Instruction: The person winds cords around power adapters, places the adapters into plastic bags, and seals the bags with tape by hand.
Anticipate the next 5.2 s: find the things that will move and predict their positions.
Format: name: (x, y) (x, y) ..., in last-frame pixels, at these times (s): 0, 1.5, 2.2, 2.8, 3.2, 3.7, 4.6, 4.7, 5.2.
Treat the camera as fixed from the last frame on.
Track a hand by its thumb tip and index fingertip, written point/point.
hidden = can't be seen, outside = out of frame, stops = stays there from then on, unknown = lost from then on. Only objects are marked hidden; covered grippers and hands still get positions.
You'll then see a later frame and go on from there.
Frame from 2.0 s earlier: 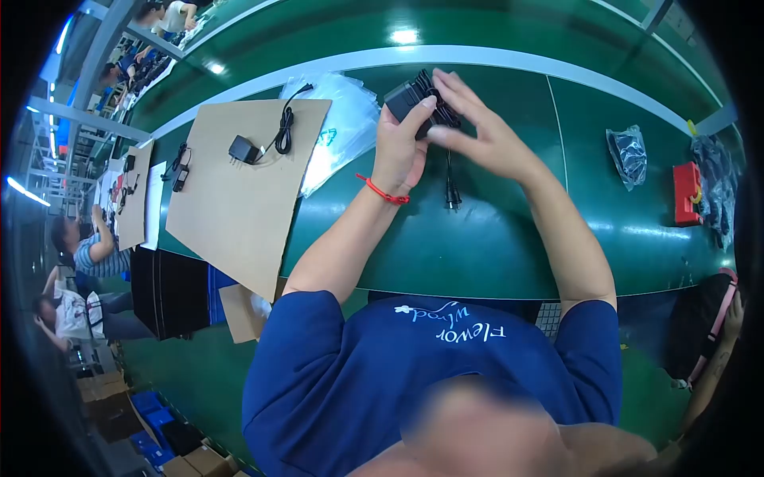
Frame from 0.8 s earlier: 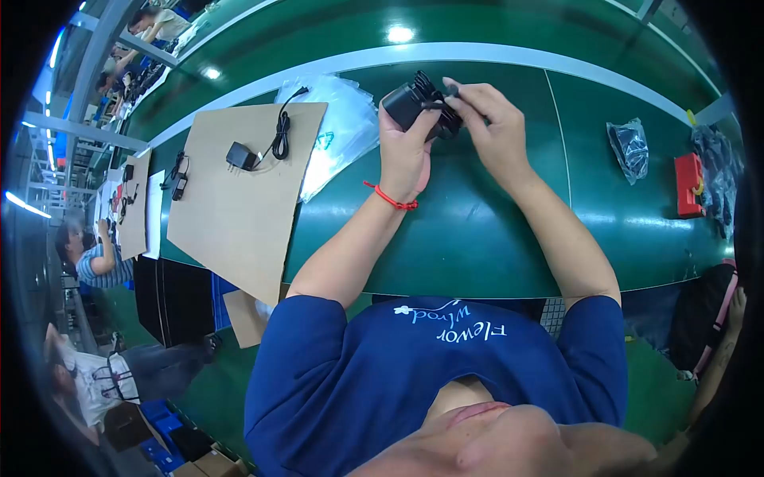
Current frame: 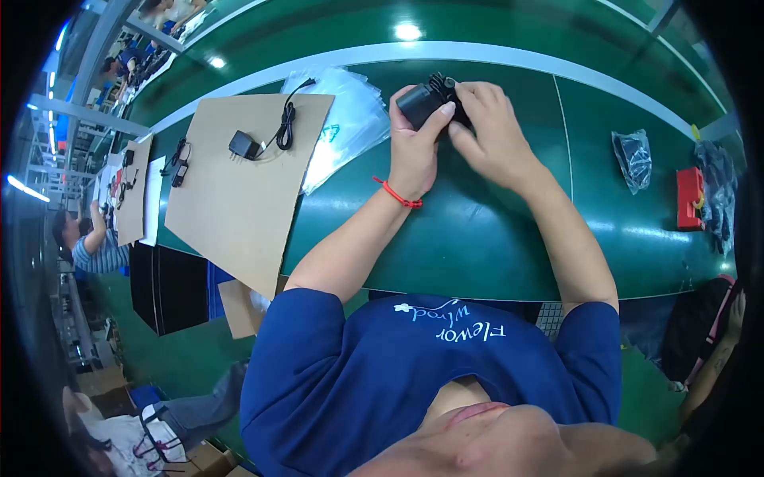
black power adapter with cord: (424, 104) (479, 89) (441, 131) (458, 124) (450, 142) (451, 147) (460, 110) (455, 111) (434, 110)
clear plastic bag: hidden (388, 132) (401, 129) (400, 131) (392, 131) (402, 117) (439, 104) (433, 107) (428, 109)
left hand: (454, 112)/(427, 87) (439, 131)/(427, 131) (423, 116)/(417, 114) (428, 115)/(423, 116) (426, 110)/(422, 111) (440, 117)/(436, 116) (392, 86)/(357, 63) (393, 96)/(379, 83) (430, 112)/(427, 94)
right hand: (454, 122)/(458, 85) (487, 113)/(483, 86) (459, 146)/(444, 132) (465, 145)/(469, 100) (459, 157)/(452, 112) (451, 158)/(445, 116) (467, 136)/(471, 86) (463, 140)/(465, 88) (460, 144)/(454, 98)

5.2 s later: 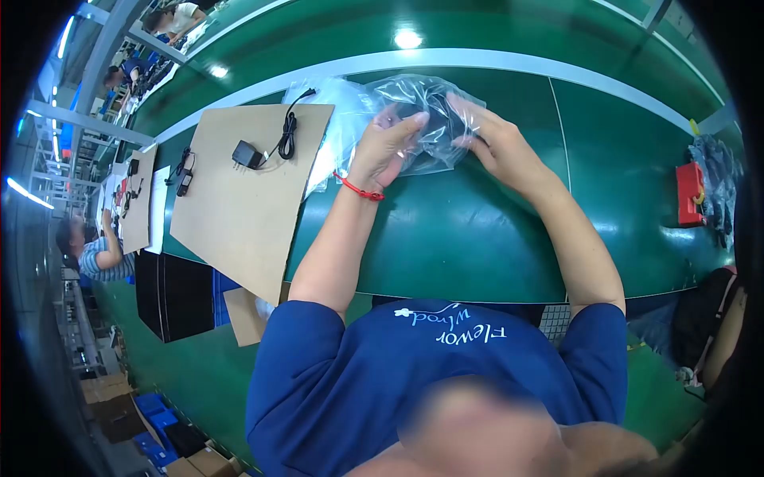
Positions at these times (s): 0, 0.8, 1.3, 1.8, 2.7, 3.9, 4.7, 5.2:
black power adapter with cord: (430, 117) (414, 122) (389, 113) (456, 132) (442, 119) (640, 160) stops
black power adapter with cord: (247, 155) (247, 155) (247, 155) (247, 155) (247, 155) (223, 104) (382, 35) (452, 112)
clear plastic bag: (424, 116) (413, 111) (420, 106) (478, 121) (441, 114) (640, 160) stops
left hand: (425, 119)/(422, 102) (407, 109)/(415, 105) (420, 112)/(419, 99) (466, 144)/(460, 122) (449, 128)/(432, 98) (240, 107)/(229, 96) (388, 36)/(381, 27) (458, 115)/(441, 93)
right hand: (455, 149)/(448, 104) (455, 147)/(447, 112) (463, 113)/(447, 107) (490, 98)/(479, 99) (433, 151)/(453, 87) (574, 93)/(580, 58) (480, 130)/(457, 103) (508, 97)/(498, 69)

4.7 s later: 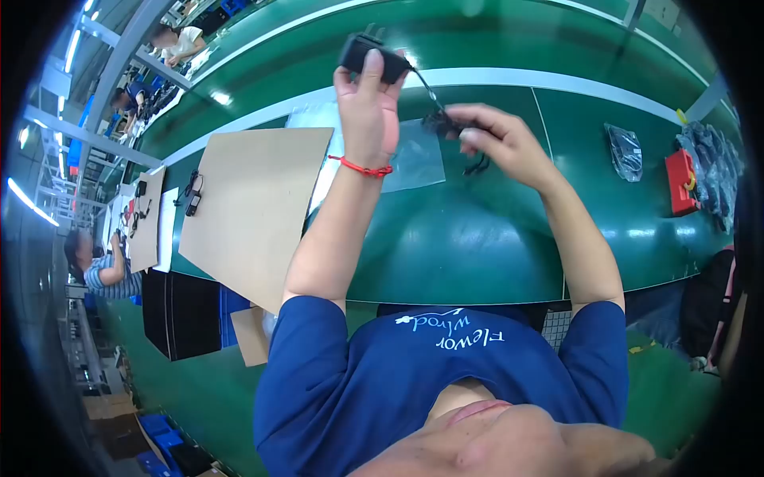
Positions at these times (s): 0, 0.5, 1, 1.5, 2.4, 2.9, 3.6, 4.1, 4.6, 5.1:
black power adapter with cord: (374, 60) (438, 125) (433, 132) (411, 141) (405, 135) (428, 141) (424, 143) (440, 137) (475, 109) (457, 140)
left hand: (379, 60)/(373, 52) (445, 126)/(430, 109) (438, 126)/(432, 114) (399, 118)/(405, 117) (423, 121)/(409, 113) (451, 140)/(427, 123) (445, 139)/(418, 126) (427, 123)/(440, 115) (434, 140)/(420, 147) (437, 156)/(436, 153)
right hand: (465, 138)/(443, 115) (488, 106)/(477, 82) (463, 131)/(450, 110) (458, 151)/(436, 140) (467, 137)/(457, 120) (468, 140)/(453, 114) (460, 141)/(453, 117) (444, 161)/(457, 109) (474, 124)/(485, 94) (471, 157)/(454, 125)

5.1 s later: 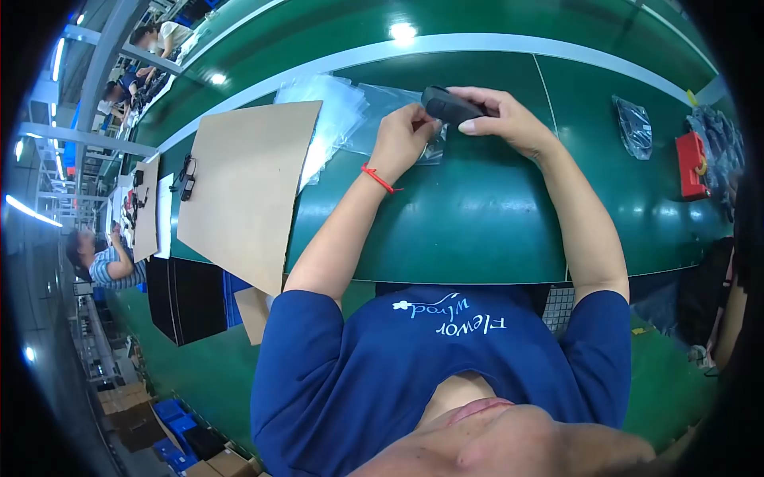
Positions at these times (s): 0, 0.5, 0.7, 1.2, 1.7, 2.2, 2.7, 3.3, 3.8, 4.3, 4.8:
black power adapter with cord: (451, 107) (433, 124) (433, 130) (455, 123) (424, 109) (413, 110) (411, 102) (411, 89) (482, 99) (488, 90) (467, 102)
clear plastic bag: (394, 123) (397, 137) (401, 134) (405, 105) (411, 112) (418, 105) (415, 100) (427, 76) (460, 82) (475, 72) (464, 92)
left hand: (431, 125)/(430, 122) (404, 119)/(404, 116) (412, 117)/(412, 115) (454, 123)/(452, 117) (392, 118)/(399, 108) (431, 116)/(429, 100) (414, 92)/(417, 84) (417, 90)/(416, 78) (473, 80)/(456, 61) (462, 68)/(458, 57) (440, 71)/(439, 60)
right hand: (466, 127)/(448, 92) (447, 138)/(437, 122) (438, 156)/(434, 117) (446, 142)/(442, 94) (443, 137)/(444, 80) (450, 133)/(430, 93) (454, 123)/(439, 94) (468, 80)/(450, 83) (490, 70)/(485, 63) (492, 68)/(484, 67) (475, 88)/(466, 84)

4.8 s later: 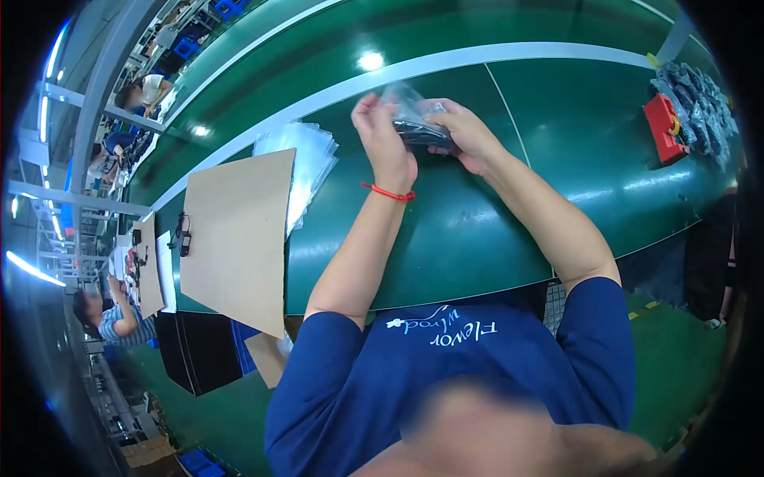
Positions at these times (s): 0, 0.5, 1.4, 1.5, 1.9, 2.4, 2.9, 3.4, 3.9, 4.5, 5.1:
black power adapter with cord: (420, 129) (391, 136) (606, 101) (606, 107) stops
black power adapter with cord: (185, 243) (185, 243) (184, 239) (183, 238) (153, 179) (309, 71) (405, 66) (424, 110) (442, 130) (410, 135) (407, 137)
clear plastic bag: (418, 118) (388, 123) (606, 101) (606, 107) stops
left hand: (389, 105)/(387, 93) (371, 112)/(358, 102) (190, 236)/(178, 237) (186, 235)/(177, 239) (132, 183)/(157, 169) (302, 68)/(339, 66) (382, 62)/(394, 55) (424, 114)/(415, 89) (405, 116)/(410, 104) (374, 115)/(388, 117) (360, 113)/(380, 113)
right hand: (427, 113)/(419, 110) (410, 147)/(385, 105) (614, 93)/(626, 85) (613, 91)/(624, 76) (497, 45)/(500, 16) (444, 85)/(441, 51) (454, 93)/(451, 59) (448, 87)/(425, 74) (435, 125)/(424, 105) (429, 151)/(409, 145) (434, 151)/(419, 151)

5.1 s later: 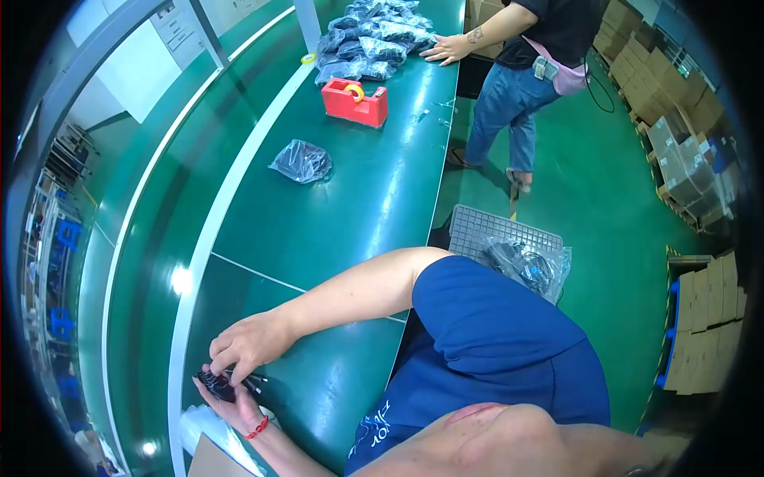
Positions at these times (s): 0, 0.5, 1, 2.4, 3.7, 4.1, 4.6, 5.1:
black power adapter with cord: (221, 383) (219, 373) (216, 375) (221, 342) (224, 352) (233, 362) (235, 357) (248, 366)
clear plastic bag: hidden hidden hidden (205, 435) (201, 361) (207, 367) (203, 370) (213, 372)
left hand: (195, 381)/(203, 366) (212, 372)/(200, 366) (219, 367)/(202, 368) (209, 441)/(218, 442) (231, 368)/(223, 360) (232, 360)/(224, 354) (211, 365)/(212, 364) (225, 357)/(224, 358)
right hand: (242, 369)/(235, 382) (209, 321)/(206, 322) (219, 347)/(206, 339) (240, 354)/(217, 326) (245, 364)/(230, 350) (258, 369)/(236, 356) (262, 367)/(247, 352) (258, 373)/(242, 354)

